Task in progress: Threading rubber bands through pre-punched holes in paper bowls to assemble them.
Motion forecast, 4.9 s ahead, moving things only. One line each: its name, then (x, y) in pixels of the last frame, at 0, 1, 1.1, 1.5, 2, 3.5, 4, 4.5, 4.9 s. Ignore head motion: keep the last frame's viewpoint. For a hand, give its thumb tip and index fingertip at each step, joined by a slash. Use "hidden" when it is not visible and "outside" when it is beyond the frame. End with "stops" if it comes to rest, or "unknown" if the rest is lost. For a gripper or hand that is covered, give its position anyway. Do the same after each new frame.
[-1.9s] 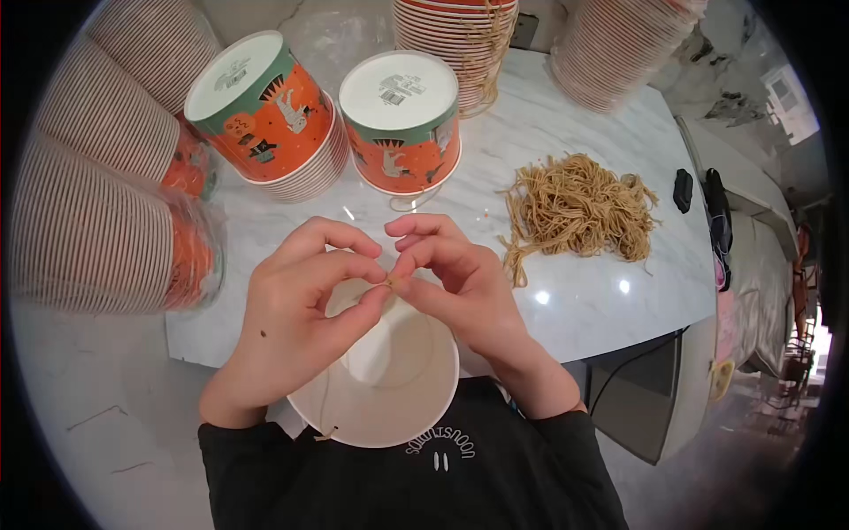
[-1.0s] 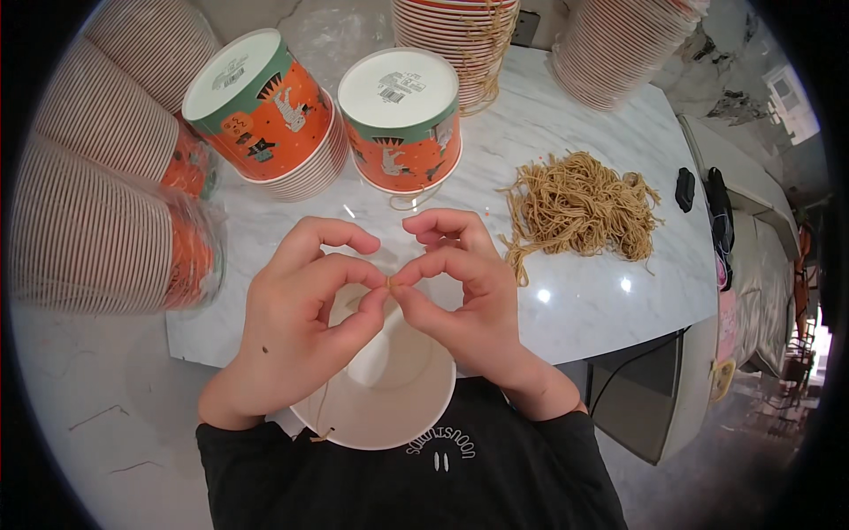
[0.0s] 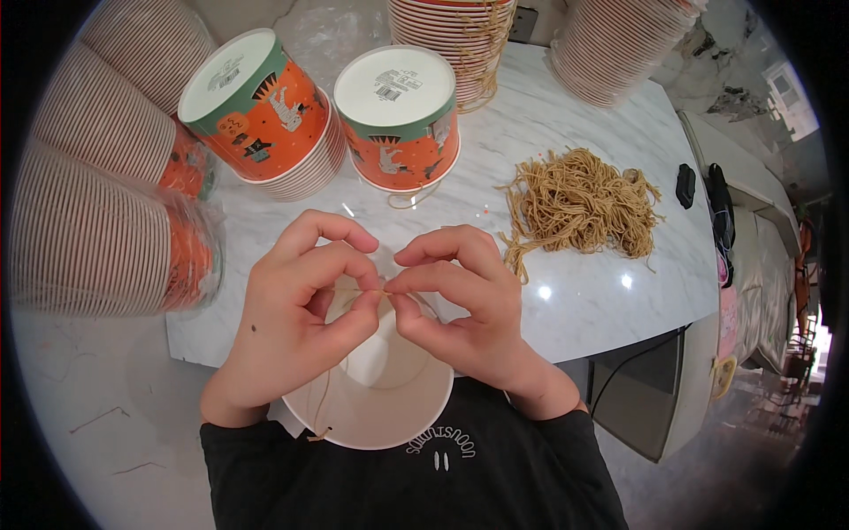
orange and green paper bowl: (369, 371) (366, 367) (366, 367) (367, 368) (365, 368) (364, 367) (354, 345) (363, 359) (375, 356)
tan string band: (378, 293) (370, 291) (370, 292) (374, 292) (376, 298) (374, 291) (384, 347) (362, 396) (400, 425)
left hand: (367, 301)/(364, 290) (346, 300)/(341, 289) (346, 301)/(341, 290) (377, 306)/(376, 273) (368, 310)/(356, 304) (346, 296)/(343, 284) (357, 385)/(372, 372) (317, 492)/(304, 506) outside

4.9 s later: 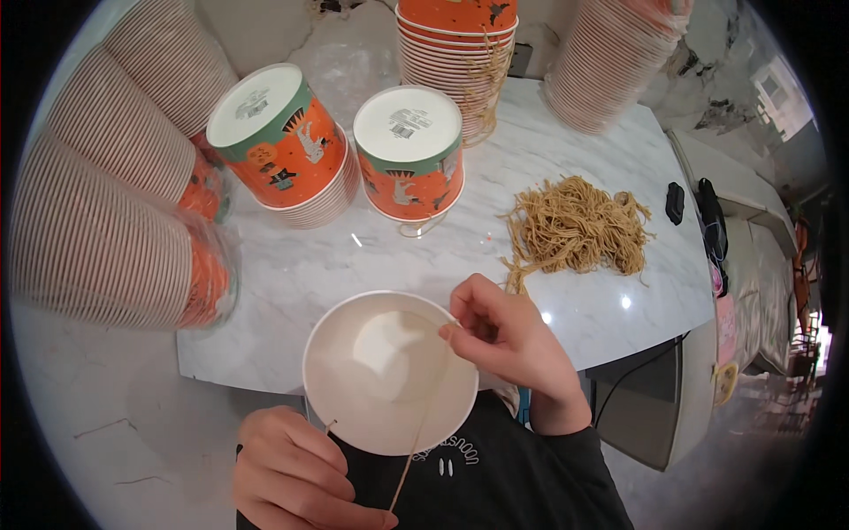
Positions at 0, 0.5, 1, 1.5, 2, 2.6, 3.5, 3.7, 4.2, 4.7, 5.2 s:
orange and green paper bowl: (390, 372) (482, 287) (502, 88) (432, 90) (396, 102) (414, 147) stops
orange and green paper bowl: (276, 136) (276, 136) (276, 136) (276, 136) (276, 136) (276, 136) (257, 134) (191, 82) (316, 286) (357, 286) (347, 282)
tan string band: (421, 427) (450, 370) hidden hidden hidden hidden hidden hidden hidden hidden hidden
left hand: outside (356, 449)/(362, 458) (338, 427)/(340, 431) (307, 435)/(308, 436) (321, 417)/(318, 418) (268, 155)/(249, 128) (222, 132)/(213, 126) (116, 148)/(107, 133) (236, 324)/(254, 296) (299, 317)/(317, 299) (287, 328)/(294, 311)
right hand: (445, 340)/(462, 321) (568, 307)/(581, 293) (524, 181)/(528, 177) (443, 184)/(445, 184) (435, 179)/(436, 171) (434, 232)/(434, 222) (329, 235)/(307, 210) (328, 230)/(309, 202) (383, 252)/(373, 226) (502, 291)/(502, 280) (527, 215)/(524, 210)

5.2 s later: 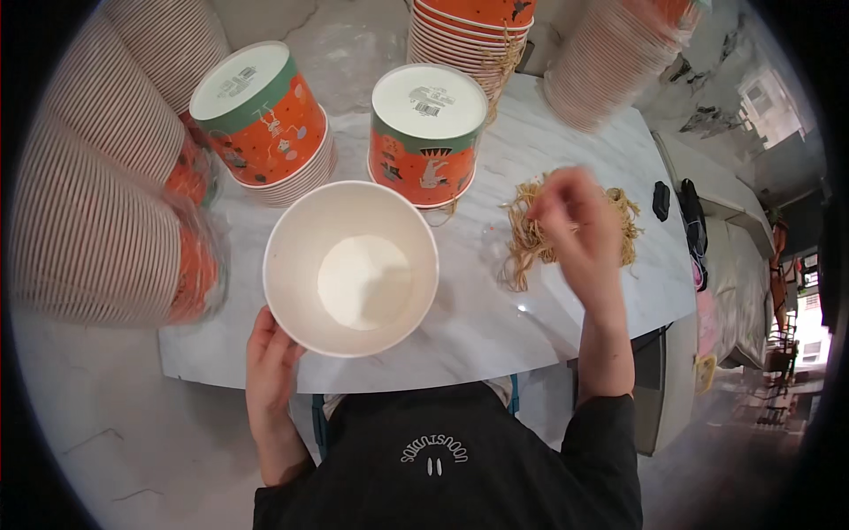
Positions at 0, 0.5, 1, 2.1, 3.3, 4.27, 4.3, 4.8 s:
orange and green paper bowl: (350, 269) (350, 261) (350, 261) (350, 261) (336, 305) (362, 331) (365, 332) (377, 325)
tan string band: (528, 245) (492, 328) (496, 335) (507, 317) (442, 321) (458, 323) (460, 323) (468, 305)
left hand: (286, 317)/(293, 298) (390, 411)/(377, 385) (401, 400)/(397, 385) (429, 388)/(444, 373) (354, 397)/(363, 307) (431, 397)/(430, 303) (432, 390)/(433, 306) (447, 290)/(446, 300)
right hand: (552, 208)/(549, 203) (397, 397)/(386, 376) (409, 408)/(392, 390) (445, 385)/(441, 375) (418, 327)/(419, 315) (452, 319)/(445, 303) (454, 319)/(446, 302) (467, 305)/(458, 291)

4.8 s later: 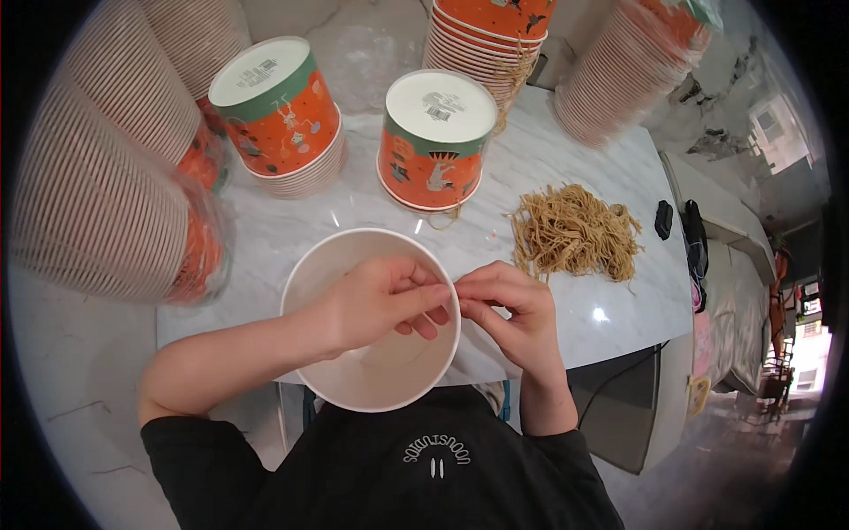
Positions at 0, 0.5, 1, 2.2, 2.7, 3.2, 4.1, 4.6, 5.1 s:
orange and green paper bowl: (371, 319) (378, 313) (386, 336) (369, 374) (350, 383) (359, 371) (361, 354) stops
tan string band: (461, 305) (469, 289) (468, 274) (423, 266) (368, 250) (386, 259) (384, 241) (396, 241) (404, 242)
left hand: (442, 288)/(441, 299) (431, 275)/(433, 289) (453, 257)/(448, 255) (396, 286)/(403, 291) (349, 296)/(353, 303) (352, 277)/(366, 277) (371, 257)/(376, 234) (377, 252)/(384, 241) (385, 255)/(397, 243)
right hand: (461, 304)/(452, 290) (472, 304)/(466, 280) (456, 292)/(456, 274) (469, 290)/(465, 267) (393, 281)/(364, 230) (397, 289)/(389, 279) (397, 254)/(388, 245) (411, 250)/(404, 235) (444, 244)/(428, 238)

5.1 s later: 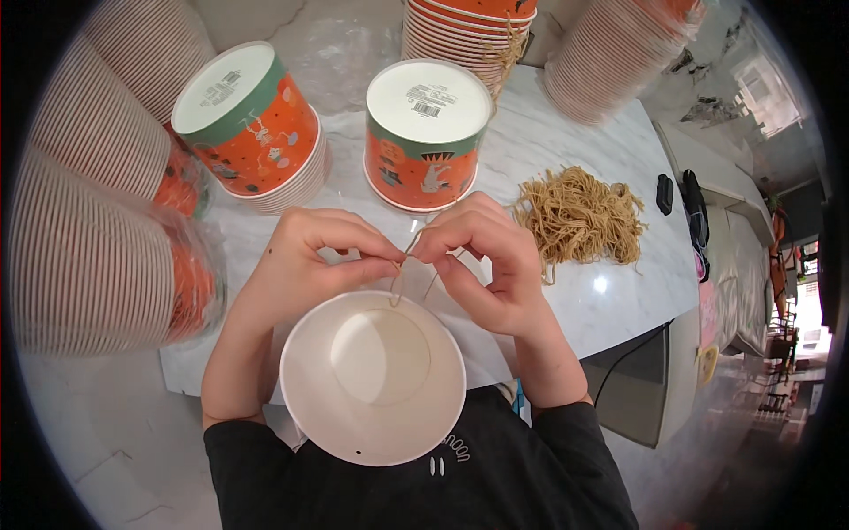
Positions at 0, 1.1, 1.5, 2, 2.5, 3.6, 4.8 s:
tan string band: (403, 260) (400, 265) (400, 273) (401, 276) (409, 275) (397, 283) (408, 281)
left hand: (384, 273)/(395, 259) (394, 271)/(389, 259) (398, 268)/(393, 272) stops
right hand: (447, 257)/(430, 255) (418, 272)/(415, 258) (420, 278)/(423, 268) (412, 278)/(414, 270) (417, 294)/(420, 279) (409, 284)/(411, 270) (427, 289)/(425, 270)

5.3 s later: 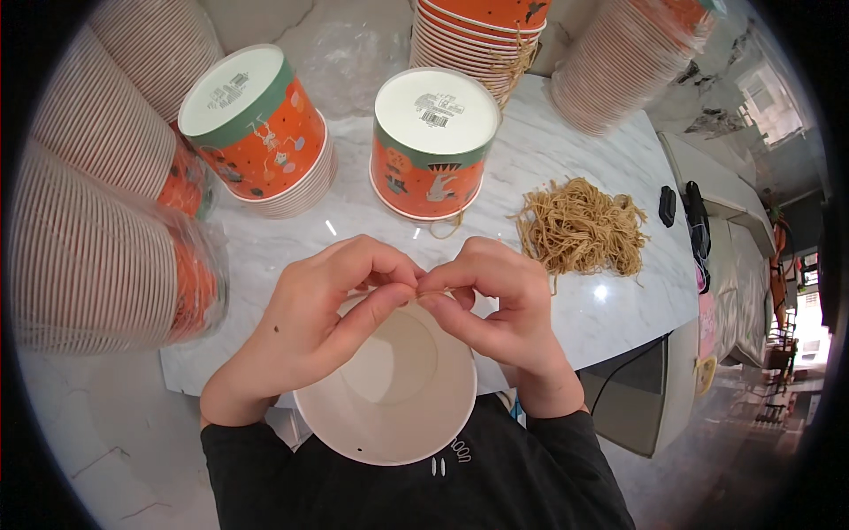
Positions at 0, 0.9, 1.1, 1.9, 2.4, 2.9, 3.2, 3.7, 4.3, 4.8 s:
left hand: (400, 297)/(404, 283) (415, 311)/(414, 273) (414, 307)/(407, 277) (407, 303)/(386, 285) (408, 301)/(381, 274) (409, 309)/(406, 285) (405, 306)/(410, 294) (407, 306)/(410, 292) (399, 311)/(402, 298) (403, 308)/(401, 294)
right hand: (429, 301)/(425, 286) (435, 301)/(428, 287) (436, 301)/(434, 289) (427, 321)/(410, 272) (426, 318)/(414, 286) (432, 306)/(431, 290) (436, 299)/(434, 287) (439, 296)/(437, 288) (438, 297)/(433, 286) (436, 302)/(430, 283)

